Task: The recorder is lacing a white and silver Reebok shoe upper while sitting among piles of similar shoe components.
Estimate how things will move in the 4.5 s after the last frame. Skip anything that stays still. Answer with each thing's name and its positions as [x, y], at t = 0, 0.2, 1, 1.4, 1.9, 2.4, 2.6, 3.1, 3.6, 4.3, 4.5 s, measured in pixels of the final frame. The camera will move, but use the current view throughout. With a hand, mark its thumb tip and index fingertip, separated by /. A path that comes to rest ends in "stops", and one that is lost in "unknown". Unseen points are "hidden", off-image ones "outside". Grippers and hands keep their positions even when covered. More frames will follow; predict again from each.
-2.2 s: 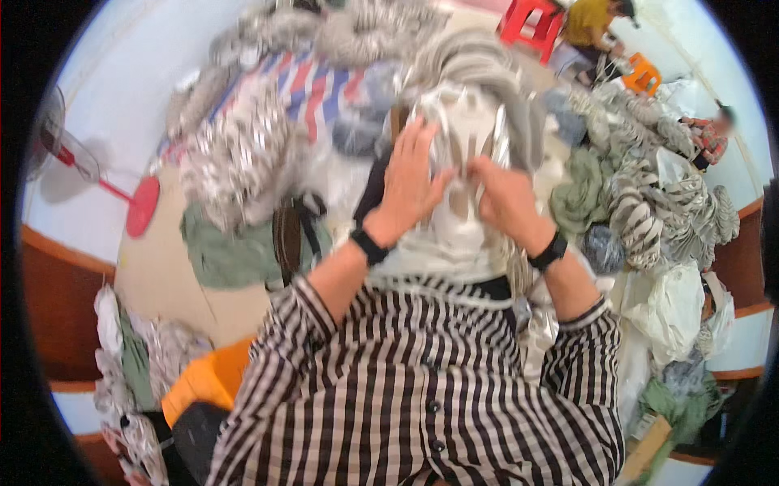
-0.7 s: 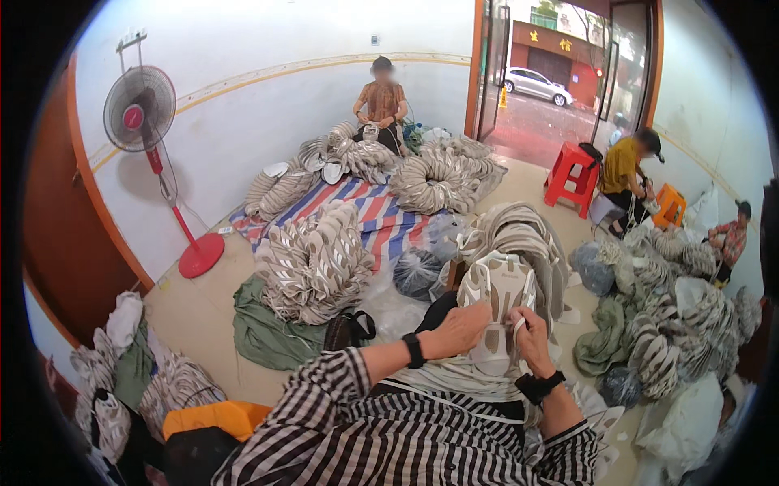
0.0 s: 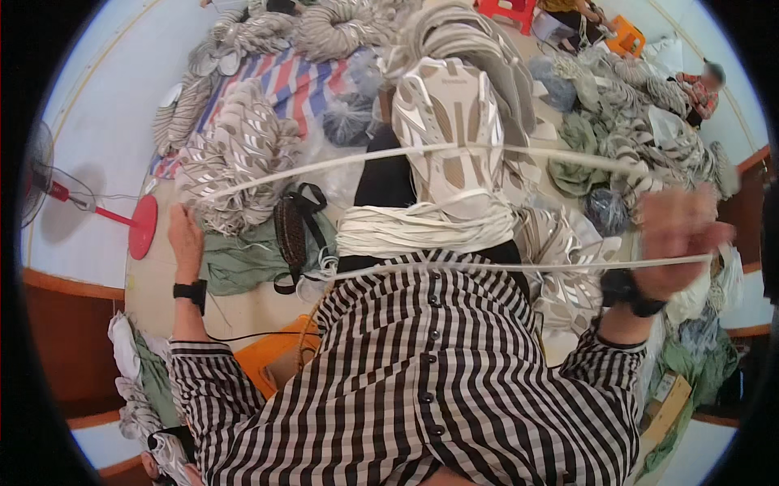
flat white shoelace: [460, 146] [471, 159] [463, 155] [465, 156] [466, 154] [465, 153] [473, 154] [473, 152] [460, 152] [465, 152] [450, 152]
left hand: [189, 209]/[186, 209] [185, 199]/[182, 200] [408, 174]/[403, 156] [389, 174]/[394, 163] [238, 201]/[244, 180] [186, 217]/[187, 213] [157, 245]/[157, 252] [133, 293]/[135, 296] [128, 305]/[125, 305] [134, 328]/[131, 327] [146, 321]/[145, 319]
right hand: [725, 244]/[694, 236] [733, 184]/[726, 160] [503, 201]/[503, 183] [529, 199]/[531, 191] [596, 200]/[596, 195] [672, 252]/[673, 247] [688, 288]/[692, 280] [698, 325]/[702, 319] [697, 339]/[700, 336] [707, 336]/[709, 335] [725, 322]/[726, 314]

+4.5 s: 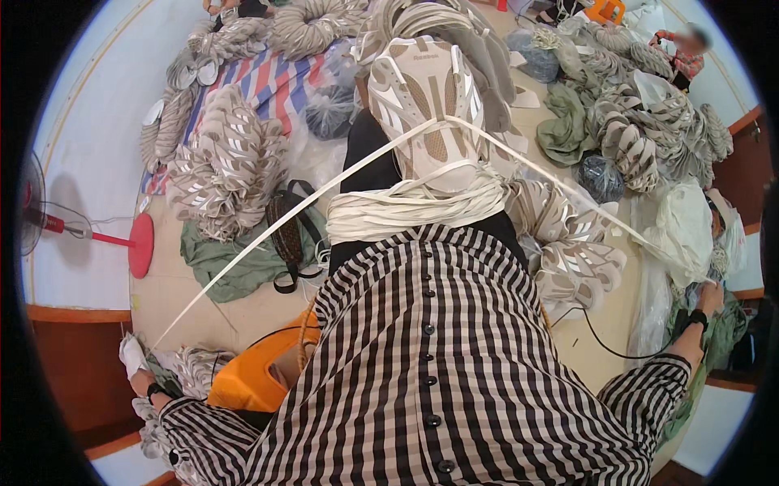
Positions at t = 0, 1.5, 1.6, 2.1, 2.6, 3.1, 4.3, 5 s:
flat white shoelace: [439, 119] [454, 124] [454, 126] [456, 127] [458, 126] [456, 127] [419, 160] [423, 159]
left hand: [141, 330]/[139, 328] [421, 129]/[424, 122] [422, 131]/[425, 123] [427, 126]/[429, 117] [432, 135]/[446, 115] [422, 137]/[437, 110] [422, 152]/[425, 135] [431, 143]/[439, 131]
right hand: [718, 283]/[719, 276] [489, 125]/[488, 113] [489, 126]/[488, 113] [485, 130]/[483, 117] [490, 133]/[483, 114] [486, 131]/[480, 110] [467, 136]/[468, 130] [470, 134]/[471, 130]

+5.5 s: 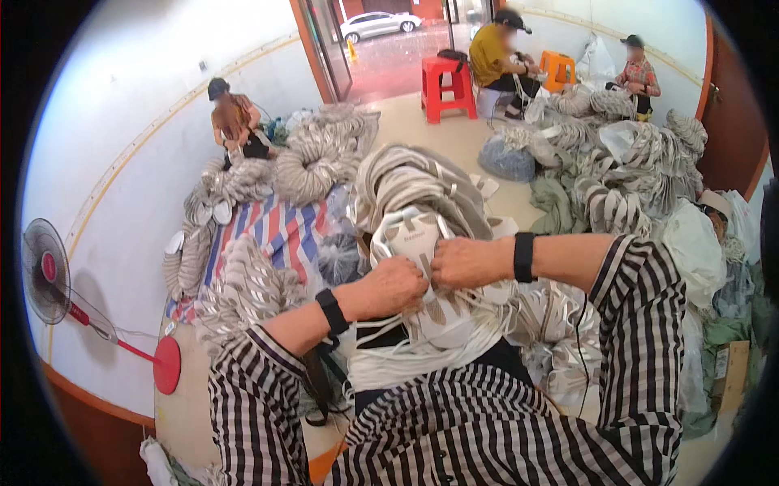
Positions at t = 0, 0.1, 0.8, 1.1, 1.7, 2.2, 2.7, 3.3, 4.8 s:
white and beige shoe upper: [426, 272] [424, 269] [421, 272] [422, 274] [411, 273] [402, 275] [423, 278] [413, 267] [418, 272]
flat white shoelace: [402, 320] [402, 315] [443, 278] [462, 282] [462, 289] [432, 278] [384, 313] [380, 304] [423, 282]
left hand: [415, 304]/[412, 291] [414, 302]/[410, 289] [425, 285]/[420, 281] [434, 281]/[432, 279] [428, 286]/[425, 287] [418, 281]/[407, 282] [391, 277]/[379, 279] [377, 279]/[372, 282] [415, 293]/[414, 282]
right hand: [449, 284]/[449, 278] [457, 283]/[453, 274] [459, 264]/[462, 258] [460, 258]/[464, 254] [461, 256]/[466, 254] [428, 249]/[433, 248] [401, 272]/[400, 264] [395, 273]/[399, 268] [428, 259]/[421, 261]

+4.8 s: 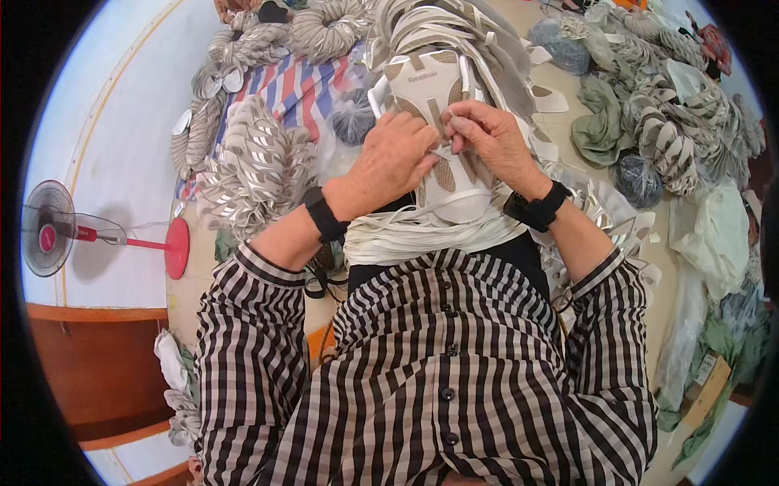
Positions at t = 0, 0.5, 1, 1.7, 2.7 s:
white and beige shoe upper: [437, 128] [433, 127] [424, 136] stops
flat white shoelace: [444, 148] [463, 154] [441, 155] [436, 149] [445, 132]
left hand: [432, 161]/[432, 146] [460, 161]/[461, 153] [572, 255]/[585, 231] [437, 89]/[445, 84] [435, 74]/[444, 82]
right hand: [454, 121]/[444, 121] [458, 119]/[448, 119] [462, 123]/[451, 122] [403, 102]/[401, 95] [434, 56]/[432, 61]

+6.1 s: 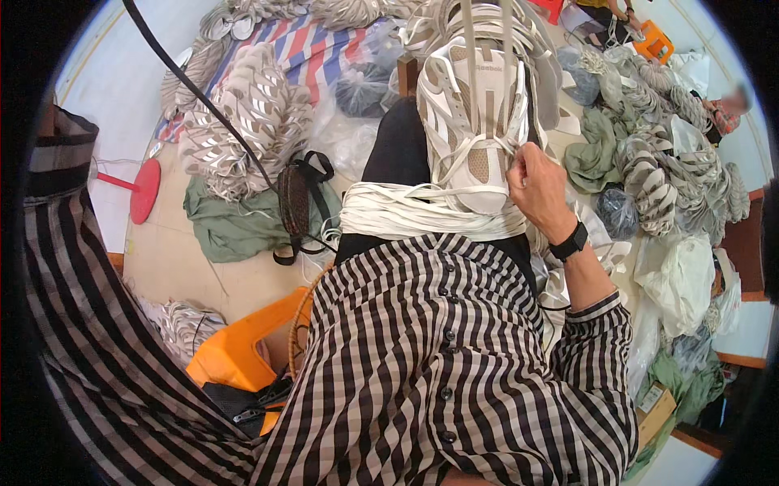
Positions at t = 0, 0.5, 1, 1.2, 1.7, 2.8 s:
white and beige shoe upper: [480, 122] [482, 127] [482, 127] [482, 127] [479, 116] [490, 107]
flat white shoelace: hidden [484, 127] [473, 135] [484, 132] [484, 127] [463, 59]
right hand: [515, 163]/[522, 161] [501, 56]/[484, 43] [477, 60]/[480, 94] [474, 55]/[479, 90] outside/[492, 2] outside

